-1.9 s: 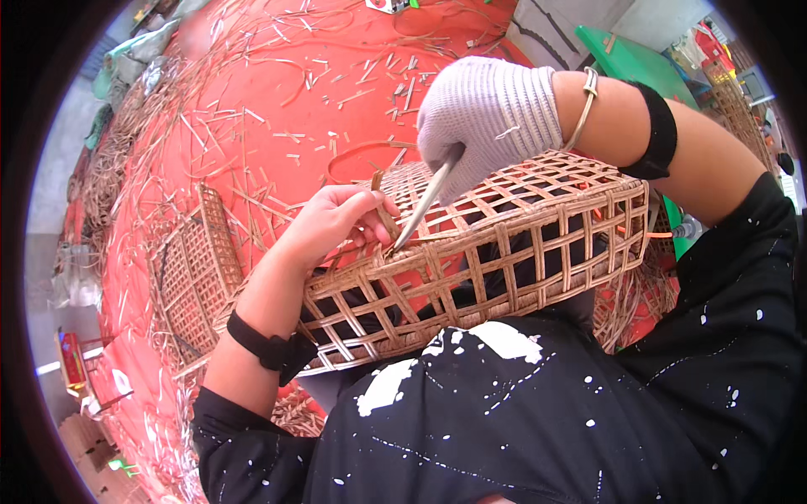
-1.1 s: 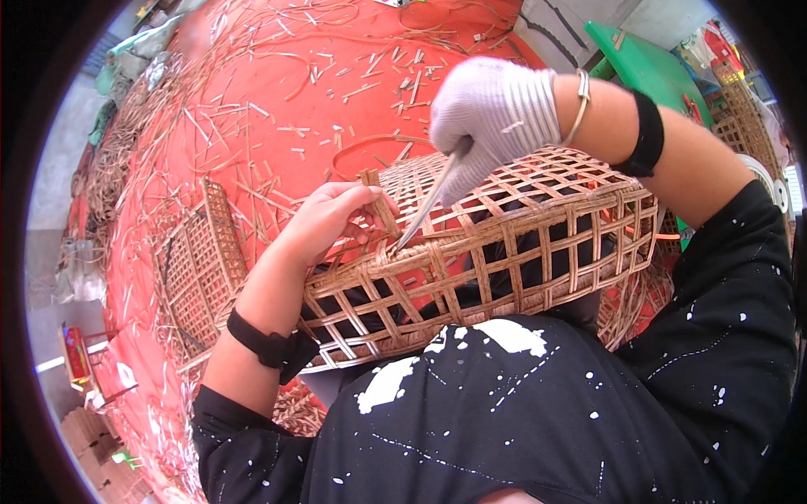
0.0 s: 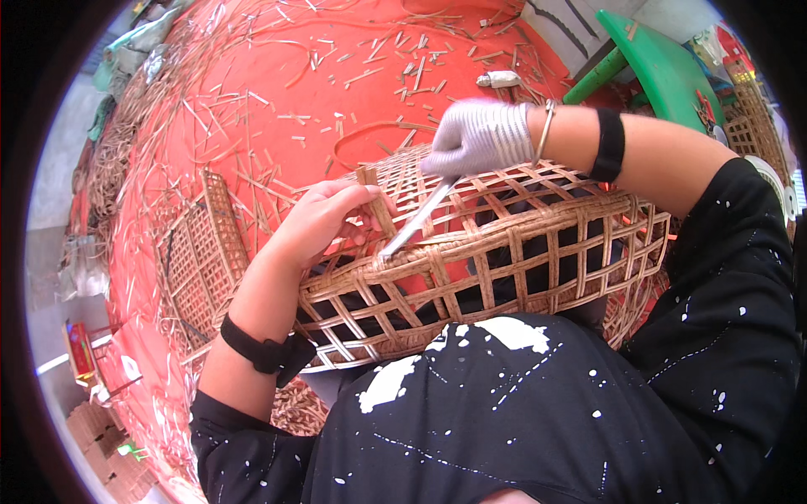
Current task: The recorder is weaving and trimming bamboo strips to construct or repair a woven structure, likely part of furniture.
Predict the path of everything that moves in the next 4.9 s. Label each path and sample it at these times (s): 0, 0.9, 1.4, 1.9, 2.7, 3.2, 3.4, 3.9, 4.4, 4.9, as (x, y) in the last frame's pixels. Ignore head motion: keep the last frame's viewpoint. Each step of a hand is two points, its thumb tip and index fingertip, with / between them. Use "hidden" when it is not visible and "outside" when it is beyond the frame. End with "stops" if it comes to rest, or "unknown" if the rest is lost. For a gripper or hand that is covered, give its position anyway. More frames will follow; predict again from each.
pointed metal weaving knife: (431, 205) (438, 192) (421, 193) (414, 193) (428, 190) (436, 195) (436, 198) (440, 192) (441, 190) (423, 209)
right hand: (418, 187)/(448, 193) (424, 137)/(469, 126) (409, 154)/(418, 144) (421, 140)/(438, 123) (408, 140)/(444, 123) (428, 154)/(461, 150) (428, 164)/(461, 163) (427, 144)/(471, 138) (423, 137)/(470, 130) (457, 165)/(424, 145)

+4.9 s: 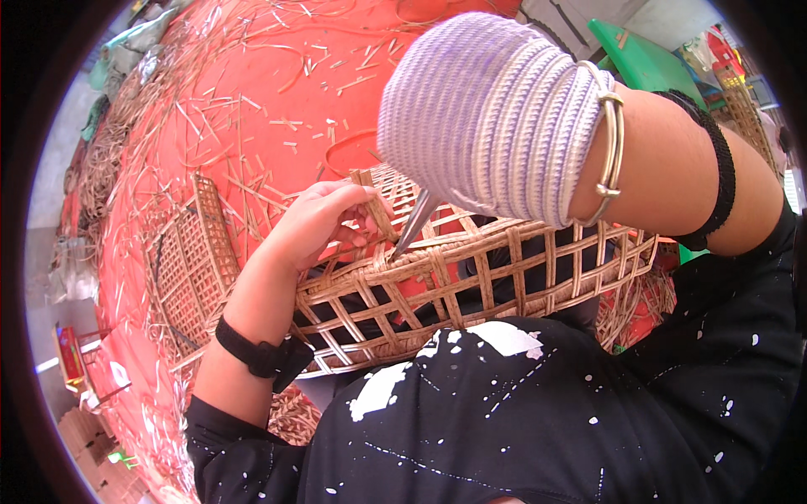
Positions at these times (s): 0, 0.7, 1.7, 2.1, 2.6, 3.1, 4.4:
pointed metal weaving knife: (424, 210) (442, 197) (459, 202) (446, 196) (430, 203) (413, 208) (446, 205)
right hand: (458, 168)/(425, 148) (444, 156)/(463, 140) (449, 153)/(496, 153) (448, 148)/(470, 134) (452, 149)/(474, 135) (421, 144)/(419, 128) (442, 161)/(479, 175)

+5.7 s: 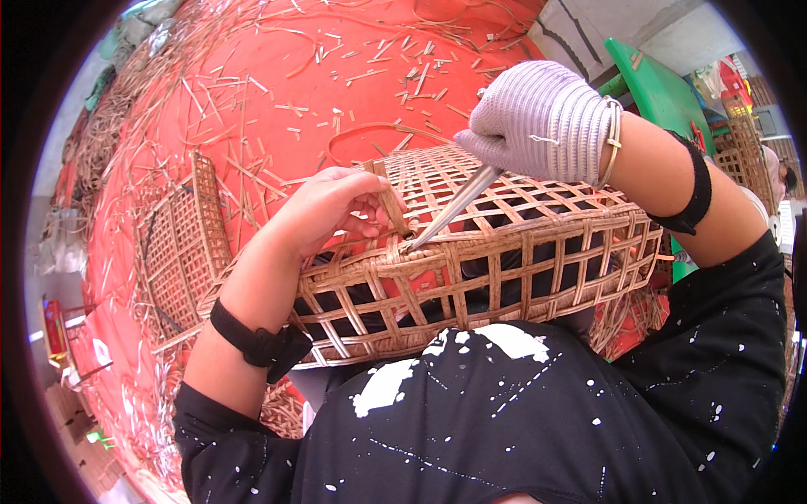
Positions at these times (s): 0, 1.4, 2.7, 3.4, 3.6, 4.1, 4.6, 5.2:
pointed metal weaving knife: (469, 192) (470, 206) (470, 202) (472, 206) (478, 201) (478, 204) (473, 210) (484, 210)
right hand: (466, 139)/(509, 142) (475, 162)/(507, 172) (474, 163)/(501, 177) (479, 158)/(513, 169) (486, 154)/(523, 165) (488, 153)/(527, 165) (467, 182)/(501, 196) (483, 168)/(521, 178)

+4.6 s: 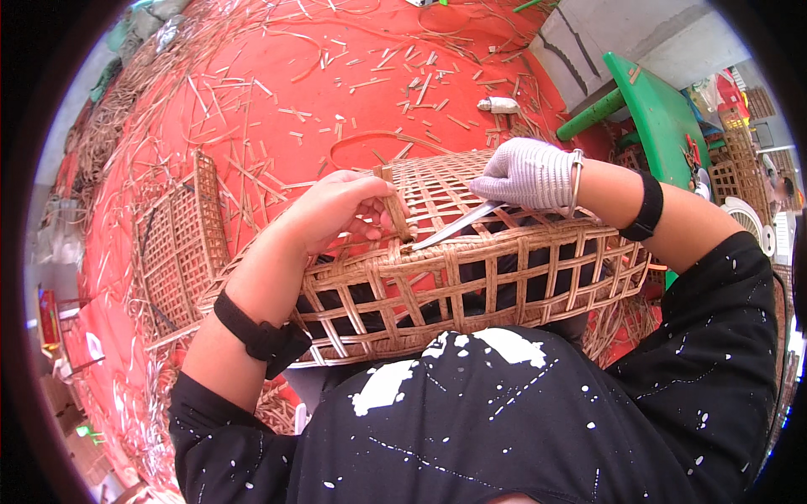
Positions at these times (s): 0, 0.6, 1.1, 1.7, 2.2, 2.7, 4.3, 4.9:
pointed metal weaving knife: (472, 217) (482, 216) (482, 207) (478, 203) (453, 268) (483, 210) (456, 218) (455, 216)
right hand: (466, 190)/(499, 204) (483, 176)/(519, 187) (488, 163)/(522, 174) (480, 150)/(522, 156) (460, 206)/(500, 216) (485, 159)/(527, 172) (450, 189)/(474, 198) (452, 179)/(482, 192)

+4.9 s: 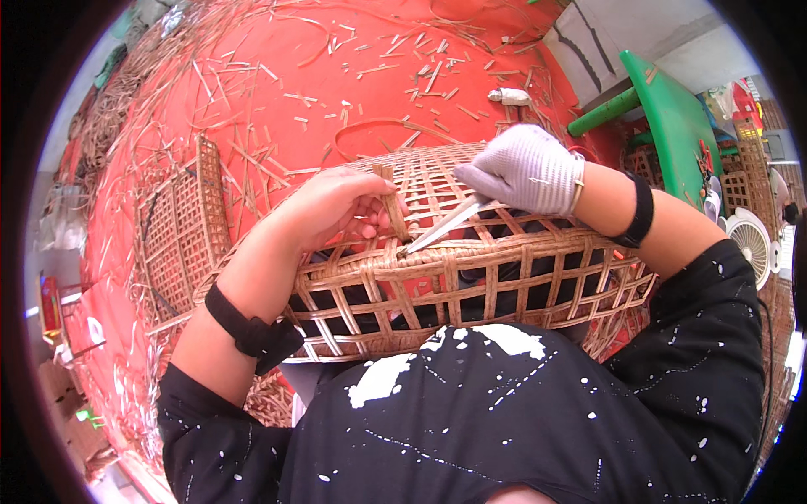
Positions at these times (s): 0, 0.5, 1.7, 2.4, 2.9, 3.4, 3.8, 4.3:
large woven bamboo basket frame: (462, 249) (462, 248) (424, 243) (424, 243) (437, 242) (440, 241) (418, 240) (398, 236)
pointed metal weaving knife: (459, 214) (451, 220) hidden (309, 371) (271, 361) (283, 281) (296, 262) (352, 264)
left hand: (384, 183)/(393, 200) (386, 183)/(394, 200) (439, 335)/(458, 302) (377, 410)/(398, 338) (294, 359)/(293, 332) (309, 289)/(315, 264) (336, 272)/(344, 253) (386, 293)/(378, 269)
right hand: (457, 175)/(488, 189) (437, 200)/(463, 213) (499, 364)/(567, 176) (484, 339)/(522, 385) (531, 235)/(520, 228) (514, 244)/(511, 235) (526, 261)/(525, 257) (499, 265)/(490, 250)

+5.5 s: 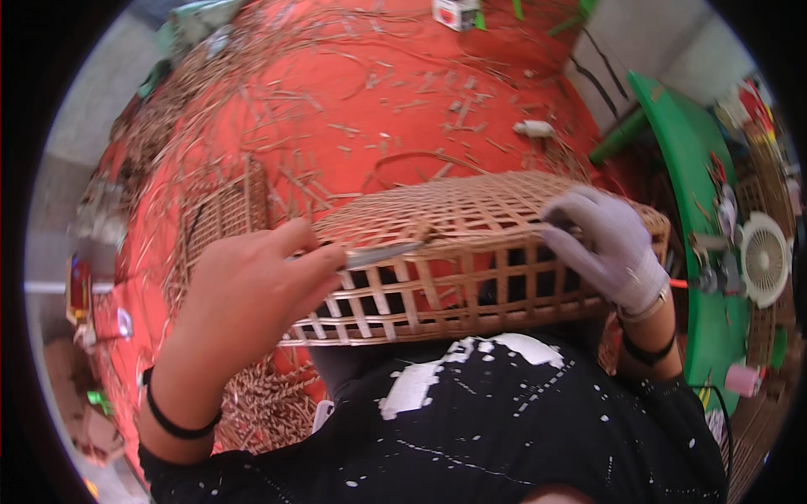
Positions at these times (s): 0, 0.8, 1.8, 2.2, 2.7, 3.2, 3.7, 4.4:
large woven bamboo basket frame: (469, 249) (474, 261) (478, 255) (451, 258) (445, 261) (436, 258) (454, 249) (453, 130)
pointed metal weaving knife: (347, 260) (368, 260) (289, 201) (313, 239) (322, 235) (321, 230) (314, 205) (441, 195)
left hand: (332, 282)/(332, 262) (322, 279)/(343, 259) (288, 245)/(284, 220) (306, 261)/(299, 251) (313, 263)/(300, 247) (313, 259)/(300, 244) (307, 238)/(297, 224) (441, 211)/(434, 213)
right hand: (553, 236)/(559, 216) (516, 269)/(515, 218) (505, 271)/(505, 220) (530, 238)/(520, 215) (454, 238)/(443, 228) (449, 227)/(446, 215) (548, 314)/(530, 264) (550, 152)/(530, 96)

